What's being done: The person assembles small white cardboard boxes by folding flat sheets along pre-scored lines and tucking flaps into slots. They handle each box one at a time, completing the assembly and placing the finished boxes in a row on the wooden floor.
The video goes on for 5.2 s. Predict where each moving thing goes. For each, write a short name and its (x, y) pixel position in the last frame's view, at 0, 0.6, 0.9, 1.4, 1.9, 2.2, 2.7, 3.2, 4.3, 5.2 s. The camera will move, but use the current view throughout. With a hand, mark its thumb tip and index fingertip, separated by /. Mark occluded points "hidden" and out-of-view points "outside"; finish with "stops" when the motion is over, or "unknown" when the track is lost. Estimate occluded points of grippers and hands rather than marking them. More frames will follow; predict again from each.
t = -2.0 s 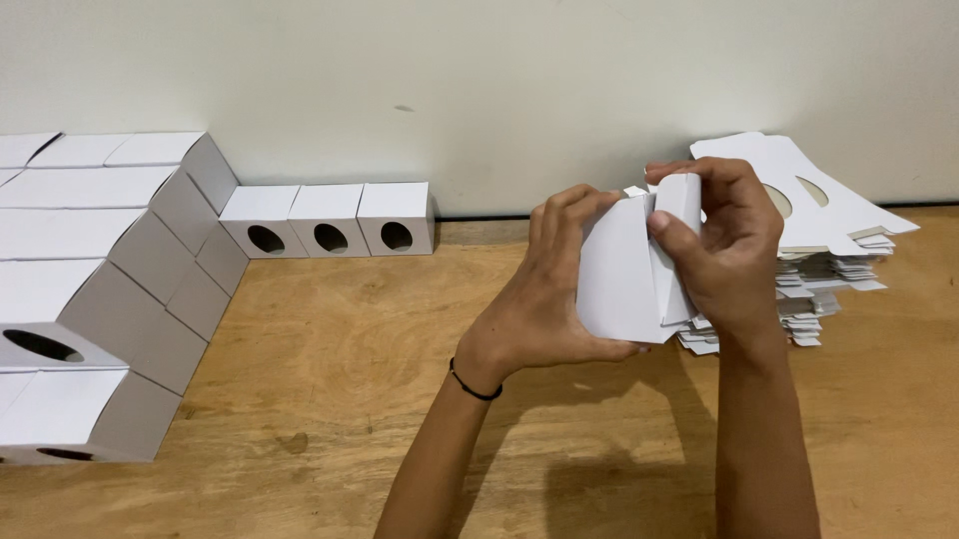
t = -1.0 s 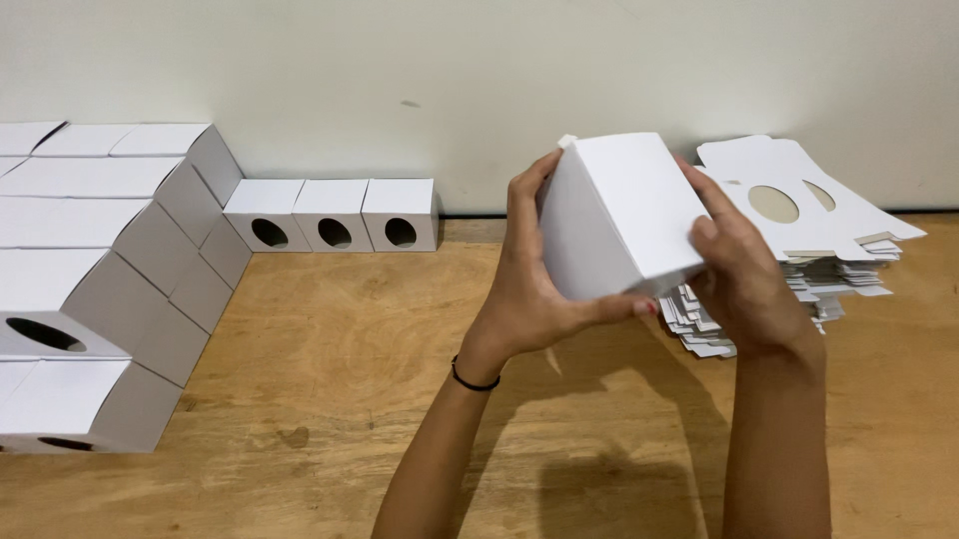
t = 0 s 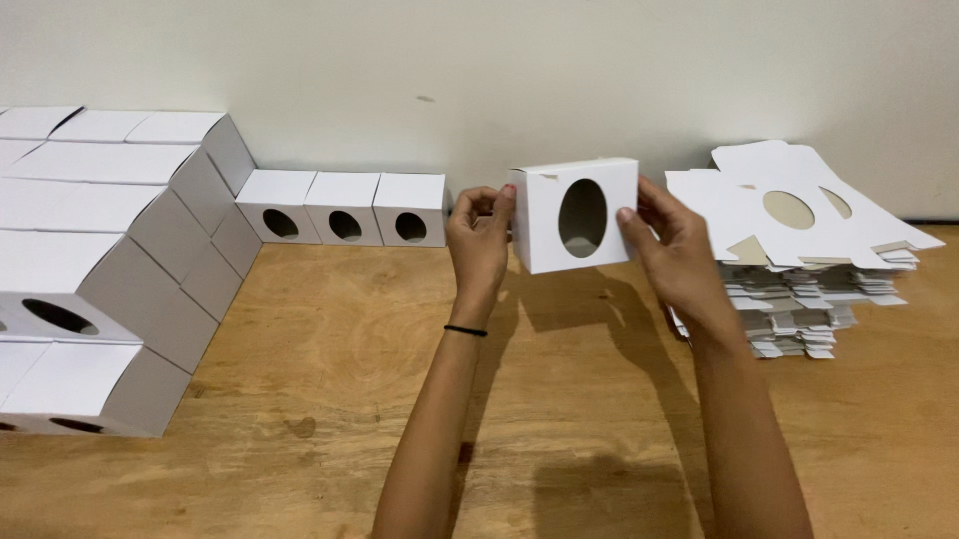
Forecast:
white cardboard box with oval window: (574, 214) (509, 233) (473, 218) (473, 209) stops
white cardboard box blank with oval window: (773, 216) (773, 216) (773, 216) (773, 216) (773, 216) (770, 215) (594, 185) (561, 237) (569, 227) (536, 215)
left hand: (513, 195)/(505, 204) (488, 264)/(485, 245) (465, 269)/(459, 249) (473, 269)/(456, 244) (517, 258)/(520, 247) (580, 261)/(589, 249) (549, 213)/(513, 204) (544, 220)/(505, 196) (543, 221)/(546, 241) (483, 203)/(513, 204)
right hand: (620, 221)/(626, 179) (527, 280)/(547, 238) (494, 265)/(510, 240) (495, 257)/(513, 228) (559, 221)/(575, 201) (674, 274)/(720, 228) (629, 203)/(603, 193) (613, 243)/(560, 247) (564, 229)/(593, 234) (592, 282)/(583, 185)

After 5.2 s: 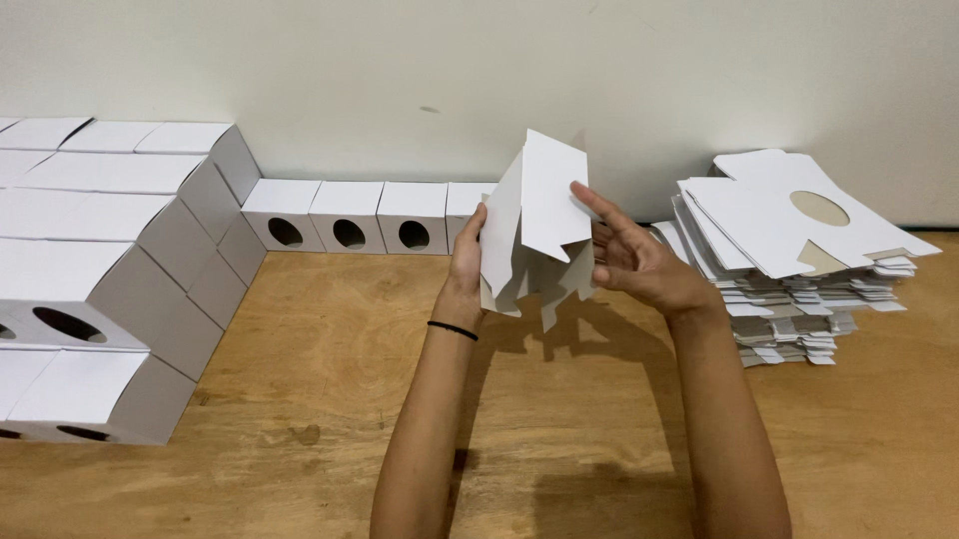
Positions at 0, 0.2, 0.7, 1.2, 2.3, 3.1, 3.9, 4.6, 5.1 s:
white cardboard box blank with oval window: (536, 222) (539, 217) (565, 189) (580, 185) (585, 172) (576, 190) (567, 223) (562, 200) (580, 229)
left hand: (484, 210)/(514, 211) (493, 202)/(536, 208) (517, 228)/(505, 183) (536, 240)/(525, 161) (553, 241)/(551, 231) (578, 257)/(471, 166) (547, 283)/(527, 197) (555, 274)/(515, 191) (564, 300)/(550, 198)
right hand: (592, 287)/(582, 192) (567, 268)/(576, 190) (621, 194)/(621, 189) (628, 206)/(639, 192) (583, 220)/(558, 250) (592, 217)/(592, 246) (591, 278)/(585, 250) (604, 218)/(620, 178) (604, 227)/(634, 191)

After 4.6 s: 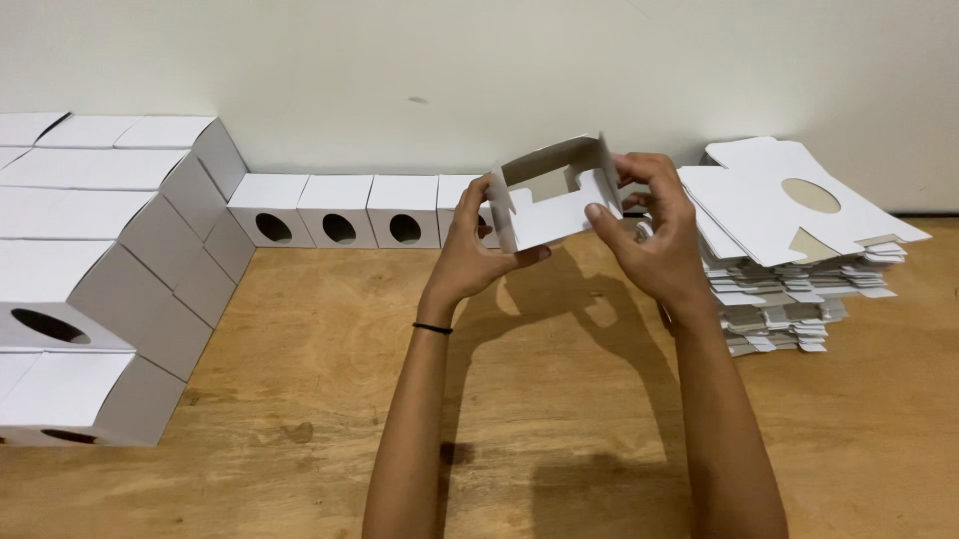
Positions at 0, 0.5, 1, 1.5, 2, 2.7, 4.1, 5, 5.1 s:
white cardboard box blank with oval window: (554, 193) (573, 222) (569, 223) (578, 222) (560, 230) (562, 236) (551, 215) (559, 222) (556, 224)
left hand: (549, 268)/(507, 185) (558, 294)/(543, 192) (557, 287)/(533, 172) (497, 202)/(547, 163) (530, 204)/(525, 179) (549, 227)/(540, 179) (546, 205)/(514, 167) (546, 218)/(533, 176) (536, 216)/(523, 174)
right hand: (597, 211)/(613, 170) (597, 220)/(627, 183) (615, 206)/(619, 186) (620, 194)/(631, 203) (576, 206)/(601, 220) (581, 212)/(607, 220) (580, 217)/(582, 192) (564, 234)/(587, 214) (563, 237)/(606, 164)

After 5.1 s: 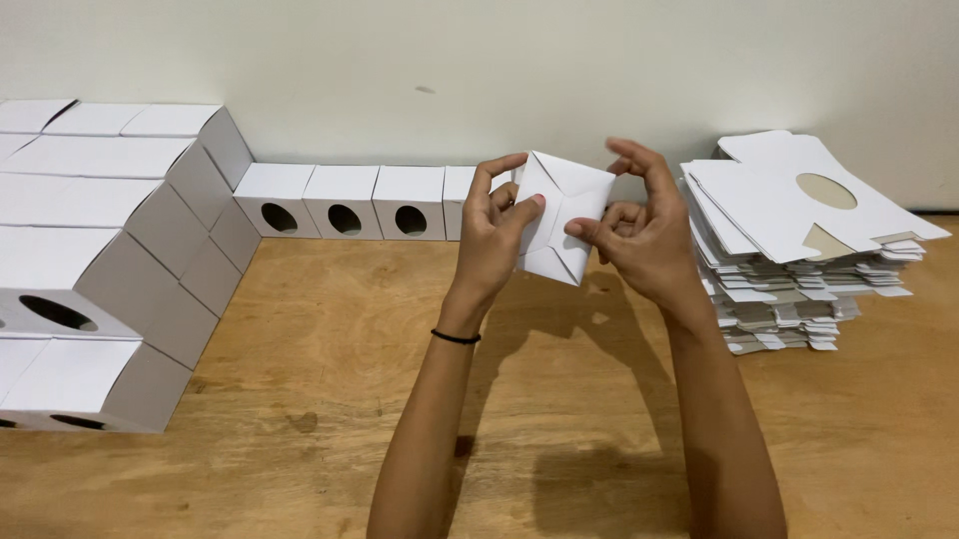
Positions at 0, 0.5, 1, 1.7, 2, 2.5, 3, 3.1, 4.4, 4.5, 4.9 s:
white cardboard box blank with oval window: (562, 216) (579, 205) (569, 217) (557, 194) (555, 190) (573, 189) (578, 196) (572, 197) (568, 227) (570, 229) (573, 245)
left hand: (542, 208)/(529, 164) (556, 218)/(543, 164) (586, 237)/(547, 139) (576, 211)/(519, 150) (575, 209)/(514, 149) (594, 225)/(540, 152) (593, 237)/(554, 162) (594, 239)/(559, 163) (597, 270)/(599, 166) (601, 275)/(607, 170) (600, 279)/(602, 176)
right hand: (570, 229)/(614, 154) (586, 229)/(620, 180) (594, 204)/(605, 173) (594, 202)/(574, 163) (581, 216)/(591, 147) (605, 207)/(627, 130) (631, 201)/(633, 125) (631, 201)/(614, 128) (582, 217)/(587, 207) (585, 215)/(592, 210) (572, 216)/(580, 205)

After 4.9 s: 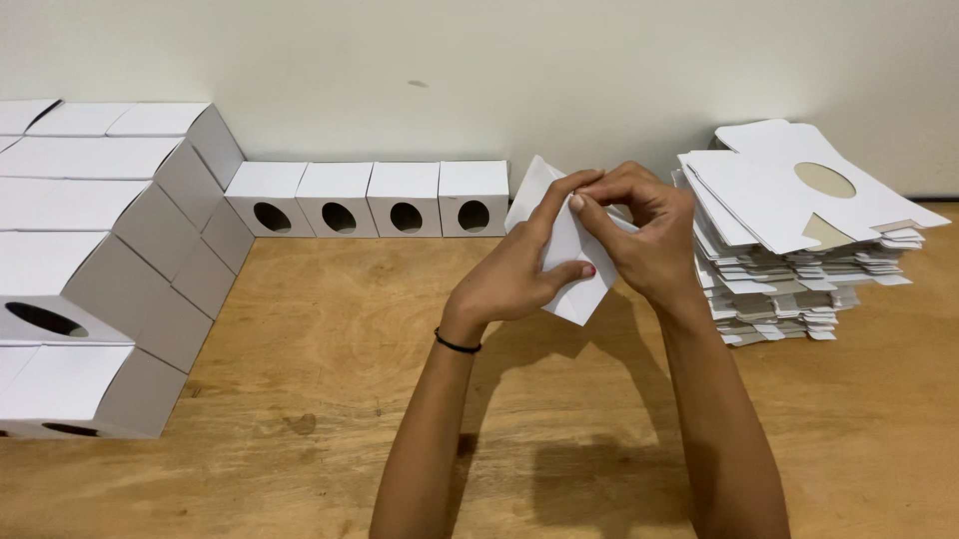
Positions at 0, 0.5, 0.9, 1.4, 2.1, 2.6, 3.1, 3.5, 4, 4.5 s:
white cardboard box blank with oval window: (572, 240) (506, 164) (511, 152) (507, 150) (580, 139) (570, 188) (581, 213) (606, 235) (611, 313) (605, 341)
left hand: (601, 275)/(602, 169) (527, 178)/(444, 151) (532, 180)/(441, 152) (530, 178)/(432, 149) (589, 216)/(475, 138) (529, 217)/(457, 120) (515, 209)/(540, 194) (529, 231)/(553, 246) (522, 212)/(517, 293) (480, 238)/(522, 291)
right hand: (571, 211)/(579, 199) (566, 200)/(545, 248) (553, 220)/(566, 273) (534, 256)/(548, 254) (665, 165)/(595, 142) (605, 249)/(637, 124) (644, 226)/(627, 187) (694, 258)/(654, 240) (720, 201)/(689, 290) (721, 301)/(702, 308)

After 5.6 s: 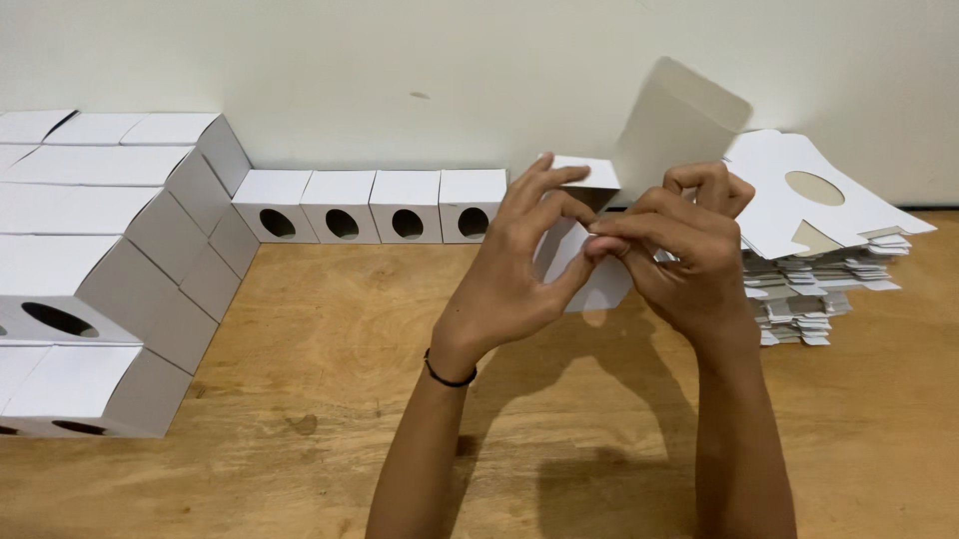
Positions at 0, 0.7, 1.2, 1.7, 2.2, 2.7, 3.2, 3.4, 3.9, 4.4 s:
white cardboard box blank with oval window: (607, 232) (596, 179) (618, 196) (619, 214) (610, 219) (608, 248) (623, 263) (695, 267) (543, 190) (578, 197)
left hand: (603, 257)/(598, 238) (558, 223)/(548, 218) (597, 243)/(585, 265) (623, 252)/(630, 264) (641, 274)/(635, 270) (638, 282)/(626, 298) (623, 299)/(635, 278) (576, 288)/(614, 251) (545, 212)/(541, 194) (589, 225)/(592, 234)
right hand: (596, 234)/(596, 240) (615, 218)/(778, 121) (637, 249)/(660, 142) (650, 268)/(652, 176) (628, 271)/(645, 159) (618, 299)/(608, 181) (647, 302)/(623, 183) (716, 272)/(661, 211) (731, 167)/(659, 148) (612, 270)/(624, 153)

